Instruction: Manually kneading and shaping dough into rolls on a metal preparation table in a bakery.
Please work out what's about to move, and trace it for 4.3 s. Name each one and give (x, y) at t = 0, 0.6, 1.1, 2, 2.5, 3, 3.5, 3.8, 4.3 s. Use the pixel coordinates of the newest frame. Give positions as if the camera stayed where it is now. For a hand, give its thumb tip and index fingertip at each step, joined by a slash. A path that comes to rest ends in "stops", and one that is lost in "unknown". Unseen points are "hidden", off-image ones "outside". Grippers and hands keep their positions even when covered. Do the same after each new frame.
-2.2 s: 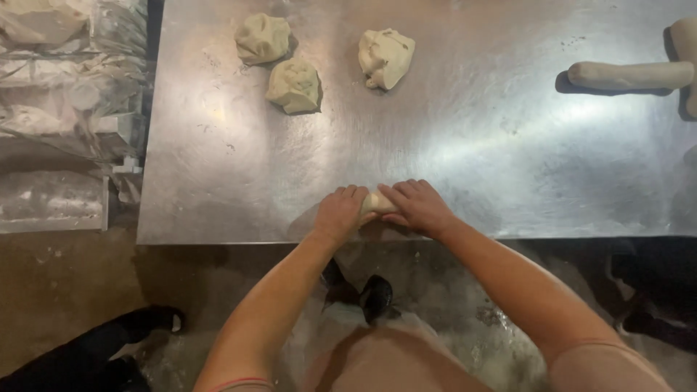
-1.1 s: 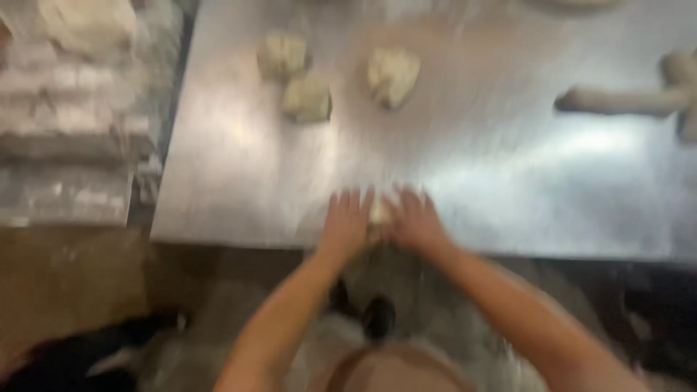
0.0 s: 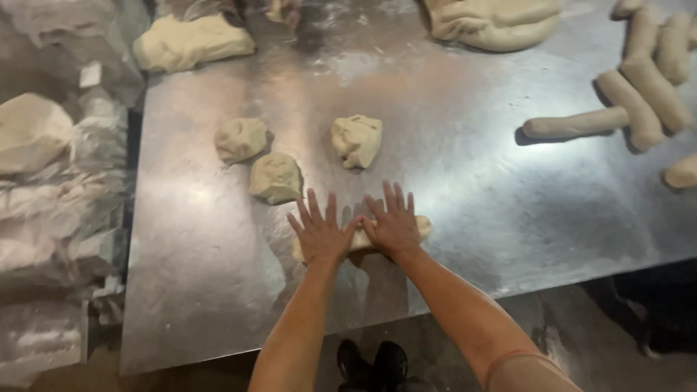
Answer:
pale dough piece: (362, 238) (432, 266) (603, 179) stops
pale dough piece: (356, 140) (356, 140) (356, 140) (425, 135) (397, 190) (431, 215) (434, 218) (421, 237) (416, 222)
left hand: (356, 219)/(329, 192) (384, 286)/(382, 261) (425, 170)/(406, 141) (395, 174)/(381, 167) (404, 253)/(396, 223) (409, 247)/(409, 227) (411, 230)/(400, 207) (397, 198)/(395, 189) (396, 208)/(395, 192)
right hand: (365, 220)/(371, 192) (460, 266)/(457, 244) unknown

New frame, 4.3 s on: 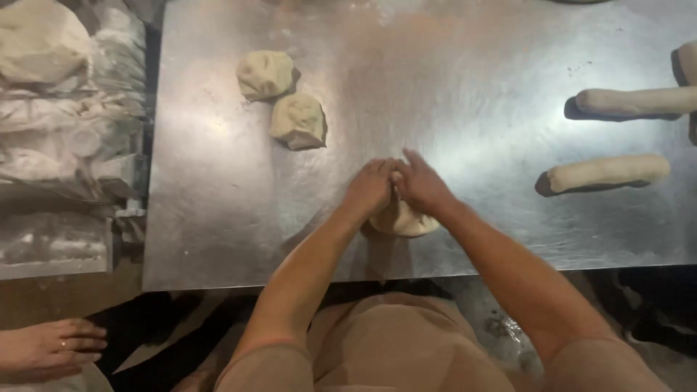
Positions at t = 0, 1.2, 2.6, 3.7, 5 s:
pale dough piece: (401, 209) (410, 219) (411, 210) (412, 226) outside
left hand: (390, 185)/(391, 168) (407, 216)/(405, 194) (407, 217)/(403, 200) (414, 254)/(410, 226) (603, 84)/(600, 47)
right hand: (398, 182)/(400, 168) (411, 198)/(418, 198) (409, 212)/(414, 202) (416, 256)/(422, 227) outside

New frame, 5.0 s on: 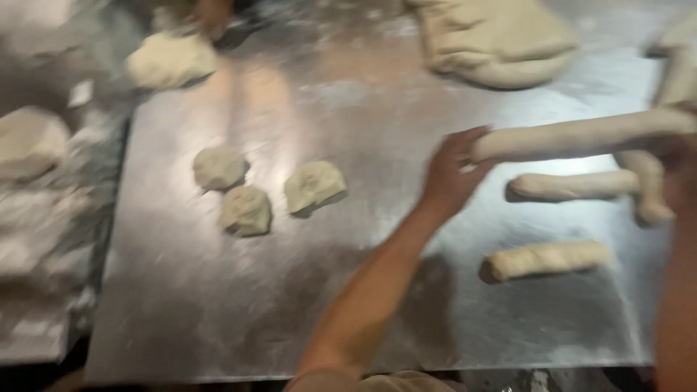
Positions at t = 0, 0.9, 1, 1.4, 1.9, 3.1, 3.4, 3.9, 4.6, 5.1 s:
pale dough piece: (583, 135) (504, 137) stops
pale dough piece: (315, 186) (274, 214) (302, 254) (349, 303) (336, 284) (354, 302) (356, 304) (368, 303) (376, 324) (368, 299)
left hand: (474, 169)/(463, 137) (272, 225)/(274, 217) (300, 267)/(301, 257) (316, 309)/(303, 291) (343, 306)/(331, 286) (348, 299)/(344, 288) (360, 316)/(348, 291) (365, 317)/(357, 294) (380, 342)/(366, 317) (367, 313)/(353, 284)
right hand: (636, 159)/(634, 131) (294, 220)/(283, 213) (328, 265)/(311, 253) (383, 286)/(383, 265) (346, 310)/(346, 290) (345, 283)/(355, 286) (358, 298)/(360, 286) (362, 309)/(371, 289) (373, 335)/(380, 322) (370, 316)/(372, 285)

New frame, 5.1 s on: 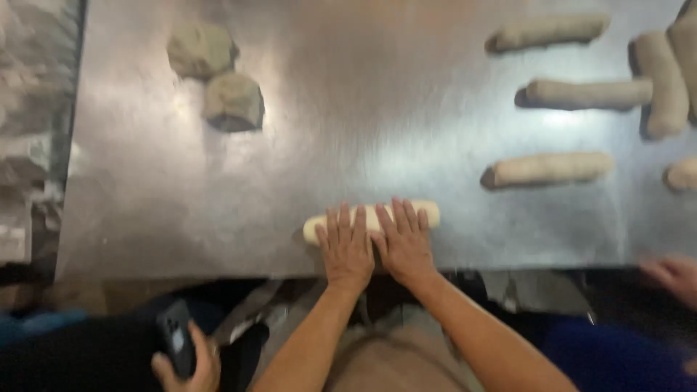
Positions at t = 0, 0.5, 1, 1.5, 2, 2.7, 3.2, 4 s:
pale dough piece: (371, 221) (374, 224) (392, 231) (482, 152) stops
pale dough piece: (233, 101) (233, 101) (233, 101) (233, 101) (230, 84) (326, 249) (346, 244) (323, 233)
left hand: (370, 232)/(360, 203) (378, 234)/(360, 202) (345, 238)/(342, 213) (368, 147)/(348, 118) (237, 119)/(219, 96) (355, 273)/(354, 245) (346, 247)/(327, 233) (356, 243)/(346, 218)
right hand: (374, 233)/(380, 204) (381, 235)/(380, 205) (438, 230)/(444, 201) (532, 156)/(564, 125) (403, 214)/(393, 196) (369, 268)/(358, 239) (381, 215)/(381, 198) (358, 238)/(355, 211)

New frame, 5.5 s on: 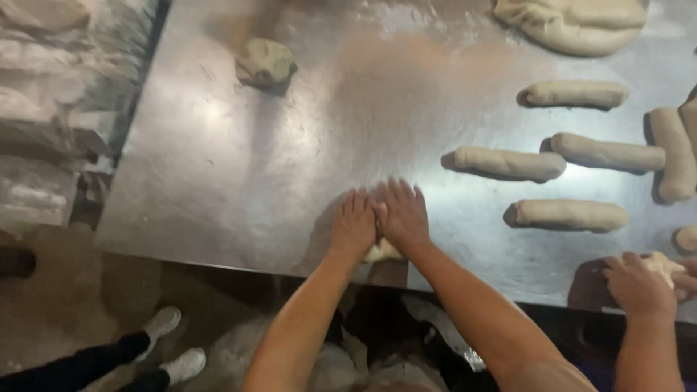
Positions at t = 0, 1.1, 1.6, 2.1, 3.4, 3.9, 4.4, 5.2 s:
pale dough piece: (380, 237) (392, 255) (393, 248) (399, 245) (403, 226) (399, 267) (580, 113) (584, 119)
pale dough piece: hidden (353, 93) (353, 93) (353, 93) (353, 93) (353, 93) (353, 93) (329, 62)
left hand: (376, 227)/(370, 208) (388, 237)/(386, 214) (390, 234)/(388, 220) (394, 236)/(392, 221) (403, 196)/(384, 168) (368, 281)/(370, 250) (374, 200)/(359, 163) (344, 197)/(330, 172)
right hand: (375, 214)/(380, 206) (394, 234)/(398, 211) (396, 233)/(400, 225) (398, 232)/(404, 239) (405, 195)/(424, 169) (425, 290)/(433, 248) (597, 139)/(631, 104) (350, 71)/(339, 56)

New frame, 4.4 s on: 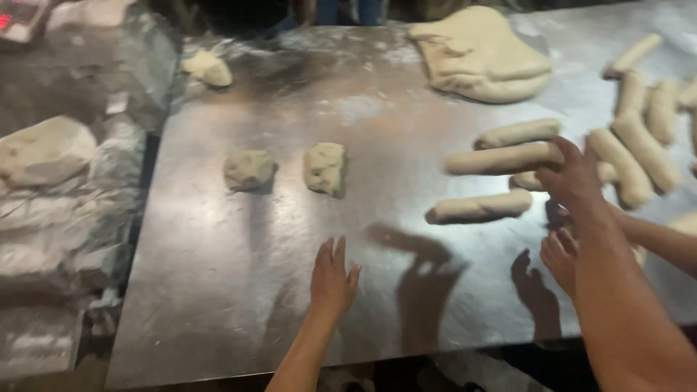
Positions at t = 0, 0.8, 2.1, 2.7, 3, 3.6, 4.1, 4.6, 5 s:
pale dough piece: (325, 168) (297, 160) (369, 272) (366, 286) (363, 291) (360, 278) (361, 307) (362, 298) (355, 299)
left hand: (360, 266)/(339, 236) (331, 269)/(315, 249) (353, 264)/(337, 245) (354, 259)/(355, 247) (358, 269)/(352, 244) (354, 274)/(350, 255) (350, 268)/(347, 254) (352, 280)/(350, 275) (352, 288)/(347, 279)
right hand: (524, 176)/(538, 146) (316, 162)/(304, 153) (369, 251)/(377, 229) (364, 259)/(363, 251) (365, 267)/(366, 256) (356, 273)/(358, 246) (350, 255)/(357, 242) (351, 263)/(362, 263) (351, 274)/(358, 275)

